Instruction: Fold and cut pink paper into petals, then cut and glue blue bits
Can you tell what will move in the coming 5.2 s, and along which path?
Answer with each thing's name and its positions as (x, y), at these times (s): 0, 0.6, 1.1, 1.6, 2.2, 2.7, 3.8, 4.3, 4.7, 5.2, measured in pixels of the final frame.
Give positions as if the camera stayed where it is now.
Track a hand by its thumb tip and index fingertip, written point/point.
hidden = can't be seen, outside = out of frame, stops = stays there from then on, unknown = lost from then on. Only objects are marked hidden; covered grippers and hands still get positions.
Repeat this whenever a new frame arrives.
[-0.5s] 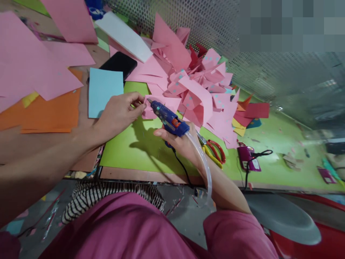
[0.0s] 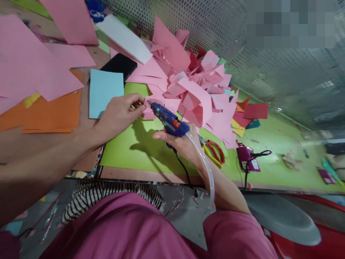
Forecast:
blue hot glue gun: (170, 121) (181, 116) (175, 117) (164, 111) (189, 109) hidden (171, 122) stops
small cut pink paper piece: (149, 110) (150, 105) (160, 126) (152, 122) (159, 106) (147, 112) (149, 115) stops
left hand: (145, 106)/(146, 107) (144, 104)/(143, 100) (176, 125)/(165, 129) (162, 106)/(148, 109) (159, 114)/(151, 112) (144, 110)/(138, 112) (146, 109)/(145, 110) (147, 108)/(145, 108) (146, 108)/(145, 110) (146, 109)/(145, 110)
right hand: (151, 130)/(168, 135) (174, 121)/(163, 127) (191, 118)/(153, 133) (160, 144)/(160, 133) (180, 121)/(170, 123) unknown

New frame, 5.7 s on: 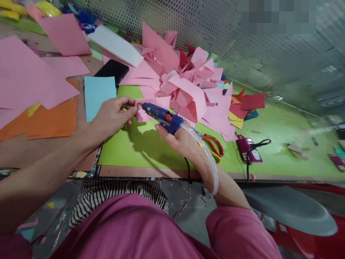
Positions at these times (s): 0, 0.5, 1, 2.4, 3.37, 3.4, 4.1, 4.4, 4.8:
blue hot glue gun: (163, 117) (168, 119) (170, 117) (168, 116) stops
left hand: (138, 108)/(138, 109) (137, 104)/(133, 103) (143, 106)/(141, 102) (143, 106)/(143, 102) stops

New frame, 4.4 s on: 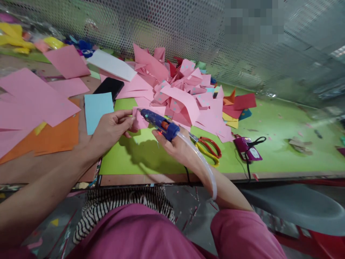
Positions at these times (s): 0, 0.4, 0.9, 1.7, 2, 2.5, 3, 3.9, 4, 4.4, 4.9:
blue hot glue gun: (160, 123) (158, 125) (158, 125) (158, 125) (159, 125) (165, 124) (159, 108) (173, 94) (169, 97) (152, 110) (151, 114)
small cut pink paper piece: (141, 120) (141, 121) (140, 121) (141, 121) (140, 120) (141, 118) (146, 125) (148, 122) (149, 122) (147, 128) (147, 129)
left hand: (136, 117)/(139, 113) (137, 118)/(139, 114) (137, 118)/(139, 114) (136, 118)/(138, 113) (137, 117)/(138, 112) (135, 116)/(136, 111) (142, 125)/(141, 122) (141, 123)/(140, 121) (141, 123)/(140, 121) (144, 125)/(144, 123) (144, 128)/(144, 129)
right hand: (153, 131)/(160, 134) (151, 132)/(160, 135) (151, 132)/(160, 135) (151, 132)/(160, 137) (151, 133)/(160, 135) (154, 133)/(164, 136) (150, 118)/(154, 112) (157, 108)/(163, 101) unknown

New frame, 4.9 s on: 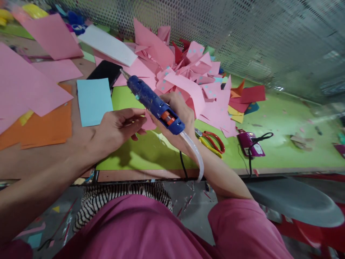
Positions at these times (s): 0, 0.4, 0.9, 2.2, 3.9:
blue hot glue gun: (155, 104) (171, 90) (170, 110) (166, 130) (146, 141)
small cut pink paper piece: (149, 122) (150, 116) (142, 108) (140, 83) (141, 86)
left hand: (146, 120)/(146, 122) (144, 116)/(143, 112) (135, 106)/(136, 97) (120, 92)/(119, 84) (121, 90)/(120, 82)
right hand: (148, 110)/(151, 109) (161, 99)/(166, 96) (156, 120)/(166, 122) (158, 142)/(165, 143) (132, 153)/(145, 150)

